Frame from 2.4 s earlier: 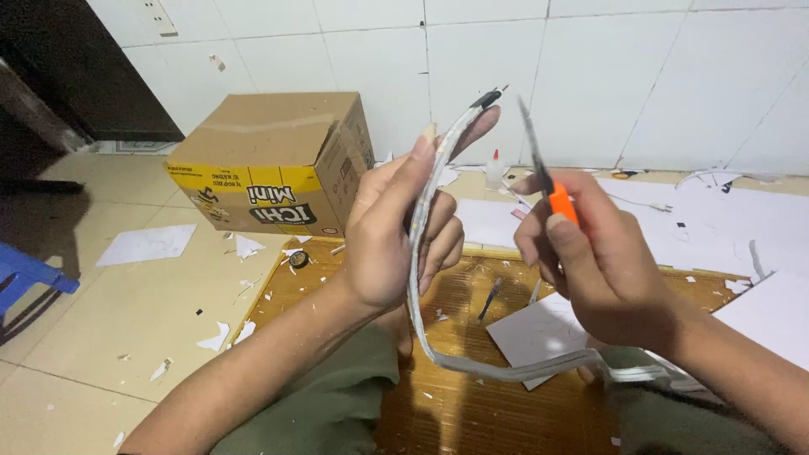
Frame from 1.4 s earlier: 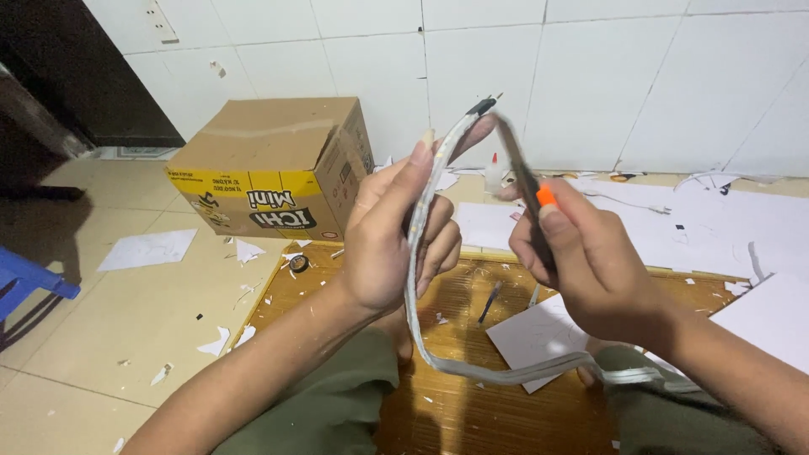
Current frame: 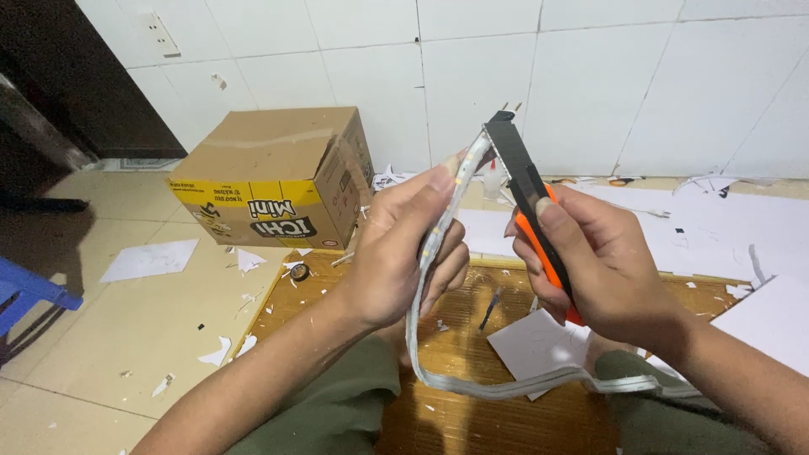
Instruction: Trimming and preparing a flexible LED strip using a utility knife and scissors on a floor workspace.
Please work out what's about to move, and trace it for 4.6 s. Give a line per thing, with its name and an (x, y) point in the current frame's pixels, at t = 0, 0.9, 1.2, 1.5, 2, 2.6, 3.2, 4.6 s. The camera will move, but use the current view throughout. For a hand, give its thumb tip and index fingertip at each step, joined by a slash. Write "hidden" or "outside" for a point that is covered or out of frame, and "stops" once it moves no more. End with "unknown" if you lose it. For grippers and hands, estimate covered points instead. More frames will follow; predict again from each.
orange and black utility knife: (538, 225) (532, 227) (531, 224) (539, 214) (544, 203) (540, 199) (533, 202) (531, 217)
left hand: (438, 176)/(499, 157) (442, 173)/(499, 166) (457, 186)/(507, 150) (460, 186)/(514, 164) (458, 182)/(515, 159) (461, 171)/(522, 152) (453, 165)/(500, 201) (438, 153)/(504, 156)
right hand: (543, 210)/(512, 235) (534, 211)/(505, 242) (539, 214)/(497, 230) (550, 204)/(510, 223) (555, 190)/(518, 211) (555, 181)/(510, 218) (543, 195)/(517, 241) (542, 205)/(521, 258)

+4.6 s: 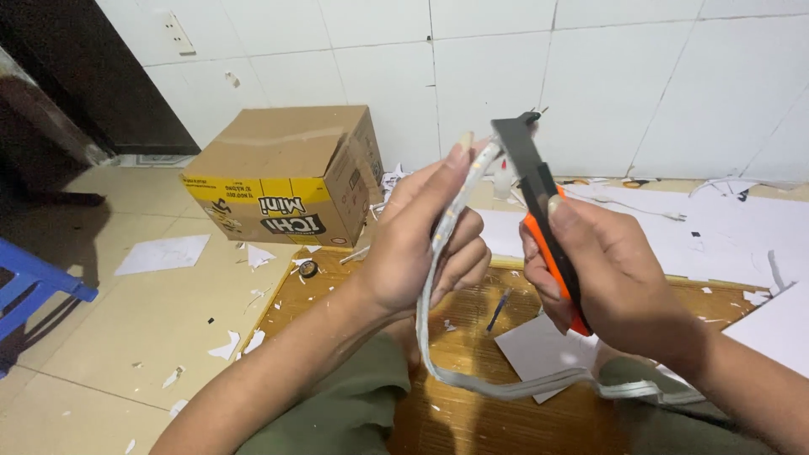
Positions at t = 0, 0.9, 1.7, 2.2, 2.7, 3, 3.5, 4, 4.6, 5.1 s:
orange and black utility knife: (545, 220) (533, 226) (545, 216) (531, 213) (551, 199) (569, 184) (569, 192) (522, 219) (516, 223) (505, 228)
left hand: (452, 155)/(518, 158) (445, 156)/(515, 127) (445, 164)/(506, 134) (450, 166)/(508, 138) (454, 169)/(510, 141) (451, 164)/(500, 117) (437, 158)/(499, 124) (459, 163)/(536, 170) (455, 156)/(532, 167) (448, 156)/(514, 175)
right hand: (556, 208)/(534, 260) (542, 223)/(513, 251) (552, 208)/(519, 235) (539, 209)/(511, 235) (544, 200)/(529, 224) (564, 192)/(541, 204) (563, 204)/(539, 215) (529, 223)/(510, 250) (523, 221)/(507, 263) (510, 225)/(500, 266)

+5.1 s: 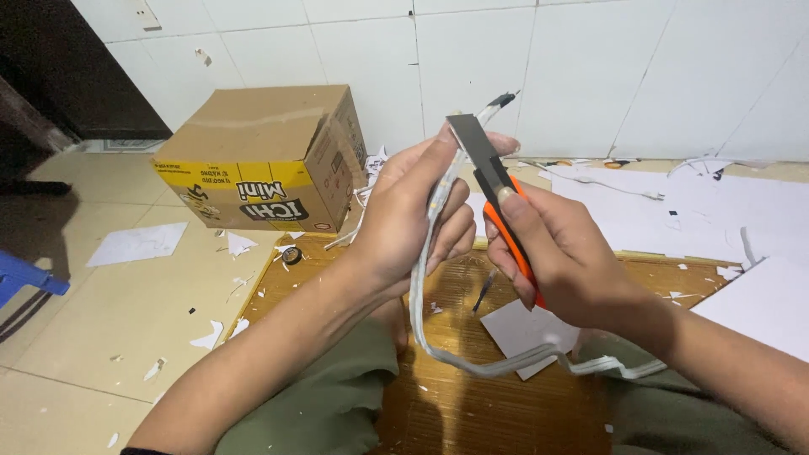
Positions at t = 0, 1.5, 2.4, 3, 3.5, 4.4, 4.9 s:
orange and black utility knife: (499, 205) (522, 187) (500, 210) (496, 199) (503, 198) (520, 194) (515, 197)
right hand: (505, 201)/(494, 245) (521, 180)/(498, 211) (504, 195)/(479, 231) (503, 193)/(489, 242) (499, 202)/(501, 247) (517, 187)/(504, 229) (514, 190)/(503, 236)

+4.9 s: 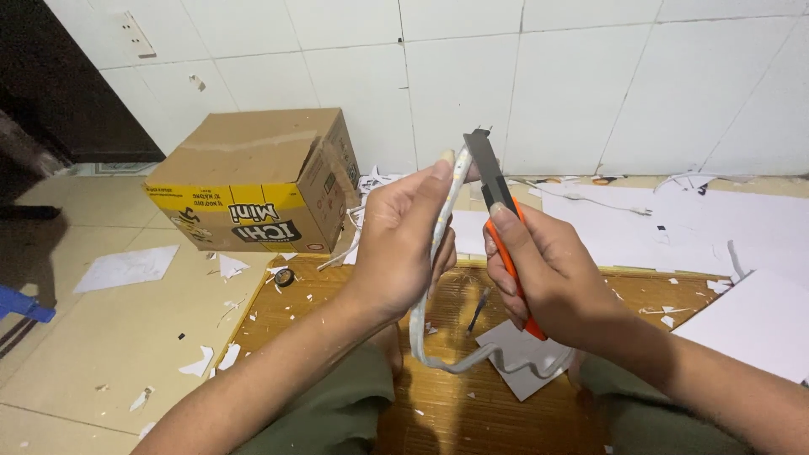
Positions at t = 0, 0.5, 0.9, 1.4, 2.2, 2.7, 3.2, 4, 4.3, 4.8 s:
white flexible LED strip: (417, 322) (411, 324) (427, 315) (463, 285) (468, 299) (447, 294) (441, 325) (443, 310) (444, 304) (441, 315)
orange and black utility knife: (502, 224) (472, 250) (502, 260) (521, 305) (511, 301) (497, 316) (484, 306) (465, 315) stops
left hand: (440, 171)/(488, 181) (429, 163)/(482, 196) (387, 158)/(452, 164) (381, 161)/(433, 170) (422, 245)/(434, 256) (401, 238)/(428, 242) (436, 251)/(473, 262) (421, 243)/(436, 269) (418, 242)/(435, 261) (432, 249)/(439, 261)
right hand: (500, 217)/(492, 261) (474, 258)/(468, 285) (475, 321)/(461, 281) (501, 339)/(505, 343) (505, 325)/(513, 320) (494, 333)/(491, 339) (489, 308)/(487, 332) (468, 316)/(473, 340) (463, 321)/(465, 346) (464, 319)/(468, 336)

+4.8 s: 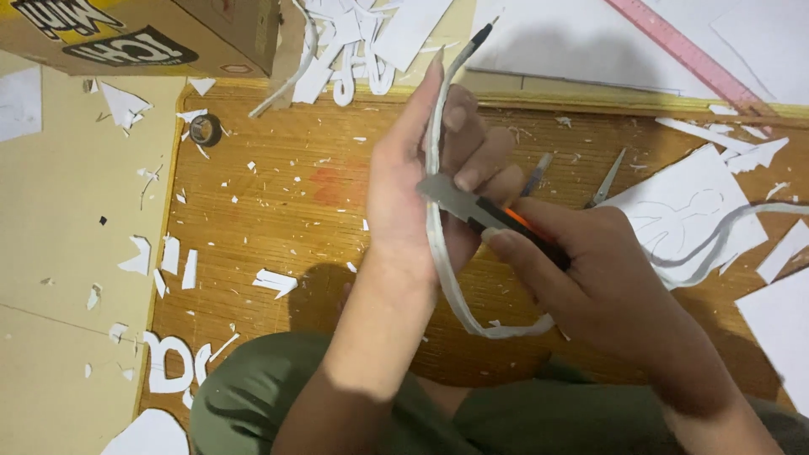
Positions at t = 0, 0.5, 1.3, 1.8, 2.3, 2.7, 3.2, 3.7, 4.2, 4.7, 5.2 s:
white flexible LED strip: (447, 281) (448, 284) (443, 292) (443, 292) (442, 281) (459, 248) (563, 151) (534, 161) (471, 227) (437, 259) (425, 284)
orange and black utility knife: (497, 224) (500, 224) (502, 260) (502, 247) (504, 257) (518, 232) (630, 176) (583, 160) (523, 203) (486, 245) (492, 214)
left hand: (427, 72)/(444, 129) (440, 78)/(460, 133) (455, 90)/(460, 144) (446, 91)/(453, 143) (423, 88)/(426, 136) (368, 104)/(398, 130) (527, 115)/(557, 89) (499, 112)/(516, 112) (416, 76)/(463, 95) (361, 85)/(392, 140) (413, 72)/(425, 146)
right hand: (499, 240)/(503, 261) (504, 240)/(507, 248) (502, 283)/(499, 282) (506, 270)/(507, 277) (499, 300)/(539, 312) (480, 300)/(511, 294) (558, 186)/(562, 175) (513, 209)/(528, 160) (481, 254)/(482, 267) (449, 292)/(447, 282) (504, 228)/(512, 244)

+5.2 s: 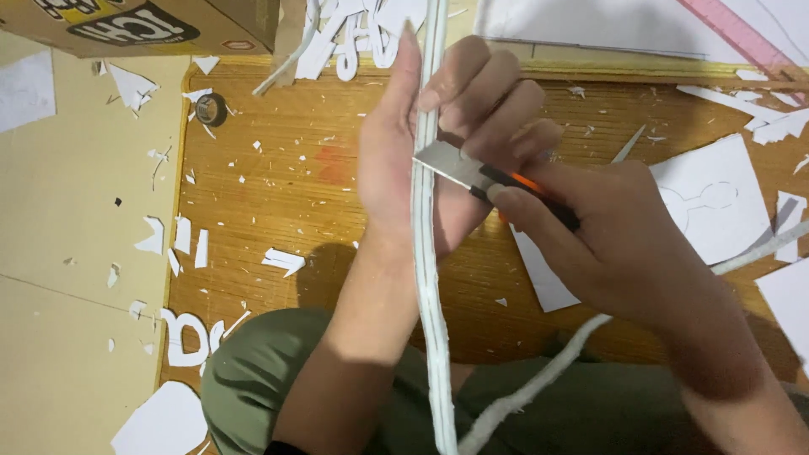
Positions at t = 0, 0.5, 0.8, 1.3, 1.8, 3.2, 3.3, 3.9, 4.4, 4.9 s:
white flexible LED strip: (425, 259) (456, 253) (463, 255) (467, 257) (469, 259) (447, 267) (447, 267) (438, 278) (463, 269) (441, 275)
orange and black utility knife: (499, 186) (503, 182) (489, 190) (493, 195) (500, 180) (476, 210) (476, 211) (470, 231) (486, 199) (471, 221)
left hand: (410, 26)/(423, 109) (431, 32)/(444, 94) (427, 42)/(440, 94) (432, 38)/(461, 93) (455, 38)/(474, 124) (419, 50)/(437, 100) (415, 48)/(434, 105) (426, 45)/(435, 98) (456, 48)/(464, 112) (436, 50)/(447, 106)
right hand: (512, 201)/(521, 217) (508, 195)/(520, 221) (494, 202)/(494, 214) (502, 198)/(514, 257) (508, 189)/(501, 232) (482, 218)/(484, 238) (484, 218)/(486, 238) (484, 239)/(500, 261) (500, 208)/(506, 241) (478, 230)/(480, 242)

